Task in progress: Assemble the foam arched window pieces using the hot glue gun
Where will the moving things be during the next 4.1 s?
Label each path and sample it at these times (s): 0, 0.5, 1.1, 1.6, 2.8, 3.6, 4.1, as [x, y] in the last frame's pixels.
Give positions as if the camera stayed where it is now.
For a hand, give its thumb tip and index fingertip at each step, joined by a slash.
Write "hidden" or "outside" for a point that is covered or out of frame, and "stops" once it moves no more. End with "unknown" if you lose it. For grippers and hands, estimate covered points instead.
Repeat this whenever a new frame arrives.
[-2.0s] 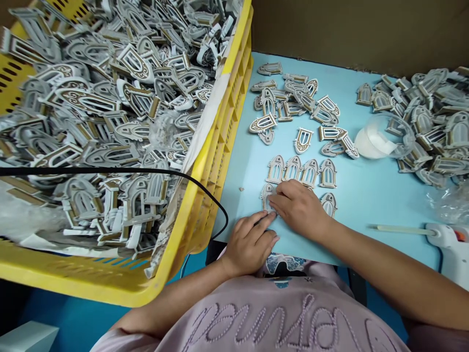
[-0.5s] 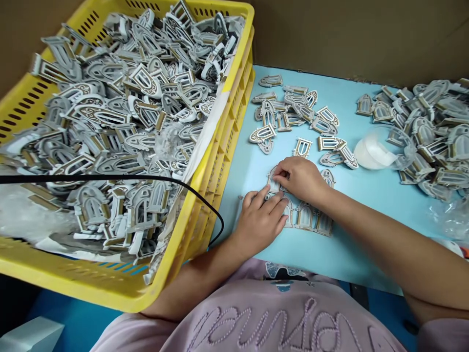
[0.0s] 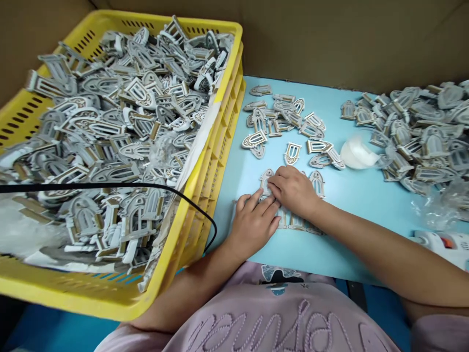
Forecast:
translucent pane sheet: hidden hidden [355, 156] [283, 181] stops
translucent pane sheet: hidden hidden hidden hidden hidden [363, 159] [309, 190]
left hand: [277, 217]/[280, 204] [278, 217]/[282, 205] [289, 222]/[294, 209] [294, 221]/[295, 204] [292, 220]/[296, 208] [307, 224]/[308, 198] [312, 223]/[305, 205]
right hand: [270, 182]/[270, 181] [357, 152]/[366, 148] [363, 151]/[358, 150] [292, 178]/[288, 173] [352, 144]/[358, 140] [357, 167]/[354, 172] [316, 189]/[314, 189]

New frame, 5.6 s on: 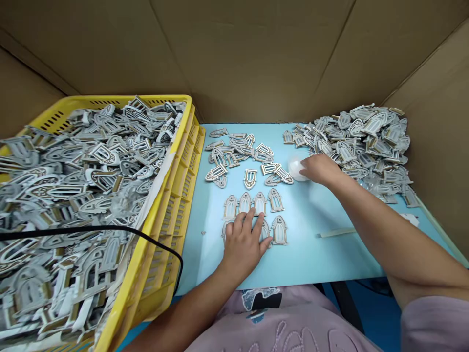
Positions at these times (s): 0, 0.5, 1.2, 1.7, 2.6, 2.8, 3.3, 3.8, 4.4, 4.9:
white hot glue gun: [410, 220] [410, 220] [410, 220] [410, 220] [410, 220] [410, 220] [394, 237] outside outside outside
translucent pane sheet: hidden [303, 168] [274, 199] [274, 202] stops
left hand: [267, 236]/[263, 216] [279, 237]/[272, 214] [287, 232]/[279, 211] [286, 232]/[278, 212] [285, 231]/[281, 211] [289, 233]/[286, 213] [285, 230]/[282, 212] [285, 229]/[282, 212] [289, 231]/[289, 217] [354, 227]/[365, 212]
right hand: [299, 168]/[302, 162] [307, 163]/[311, 164] [277, 198]/[275, 196] [275, 203]/[271, 198] [348, 193]/[346, 181] [383, 230]/[391, 224] [380, 248]/[394, 241] outside/[444, 256] outside/[450, 309] outside

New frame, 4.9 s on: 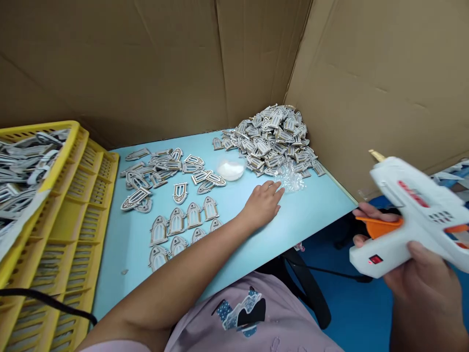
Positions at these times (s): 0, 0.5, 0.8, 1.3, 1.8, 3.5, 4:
white hot glue gun: [418, 210] [310, 193] [316, 193] [345, 197] [247, 217] [316, 200] [253, 219]
left hand: [278, 205]/[283, 190] [279, 208]/[279, 200] [279, 208]/[278, 200] [279, 208]/[281, 188] [225, 252]/[227, 239] [269, 205]/[273, 199] [244, 248]/[246, 235]
right hand: [405, 235]/[386, 209] [311, 204]/[307, 212] [315, 206]/[315, 215] [356, 215]/[344, 207] [315, 228]/[305, 224] [328, 216]/[327, 210] [314, 238]/[302, 229]

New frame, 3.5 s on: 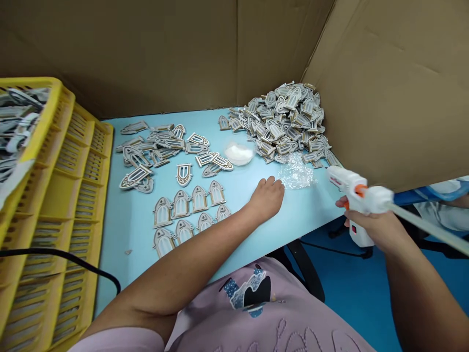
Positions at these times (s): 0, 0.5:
white hot glue gun: [359, 196] [331, 208]
left hand: [279, 194]/[283, 188] [255, 237]/[257, 224]
right hand: [345, 211]/[343, 204] [337, 234]/[321, 223]

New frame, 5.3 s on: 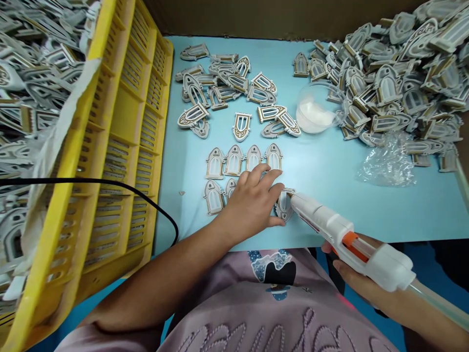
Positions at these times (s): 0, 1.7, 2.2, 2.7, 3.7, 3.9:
white hot glue gun: hidden [378, 246] outside [353, 218] [337, 216] [338, 217]
foam arched window piece: [284, 203] [285, 201] [311, 173] stops
foam arched window piece: [273, 157] [273, 157] [277, 172] [281, 186] [280, 190] [280, 190]
translucent pane sheet: [273, 159] [273, 159] [277, 173] [280, 187] [280, 191] [280, 191]
left hand: [282, 222]/[282, 188] [285, 221]/[280, 191] [313, 179]/[307, 141] [285, 210]/[282, 181] [283, 207]/[279, 172] [283, 207]/[279, 172]

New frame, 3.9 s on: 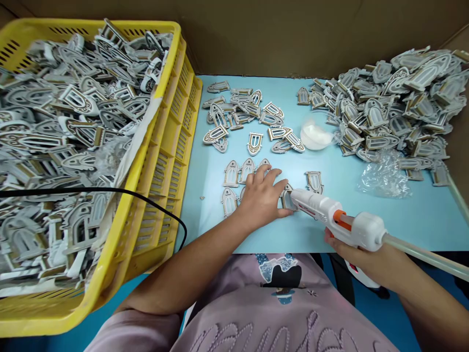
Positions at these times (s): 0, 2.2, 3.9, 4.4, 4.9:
white hot glue gun: [340, 221] [358, 242] [339, 243] [355, 233] [375, 221]
foam arched window piece: [287, 198] [290, 209] [289, 209] [291, 206] [300, 183]
translucent pane sheet: [287, 199] [290, 207] [289, 208] [291, 204] [300, 182]
left hand: [290, 213]/[287, 182] [286, 230]/[296, 183] [293, 226]/[286, 196] [294, 223]/[287, 193] [283, 186]/[281, 162]
right hand: [330, 236]/[329, 234] [341, 254]/[336, 247] [324, 257]/[326, 254] unknown

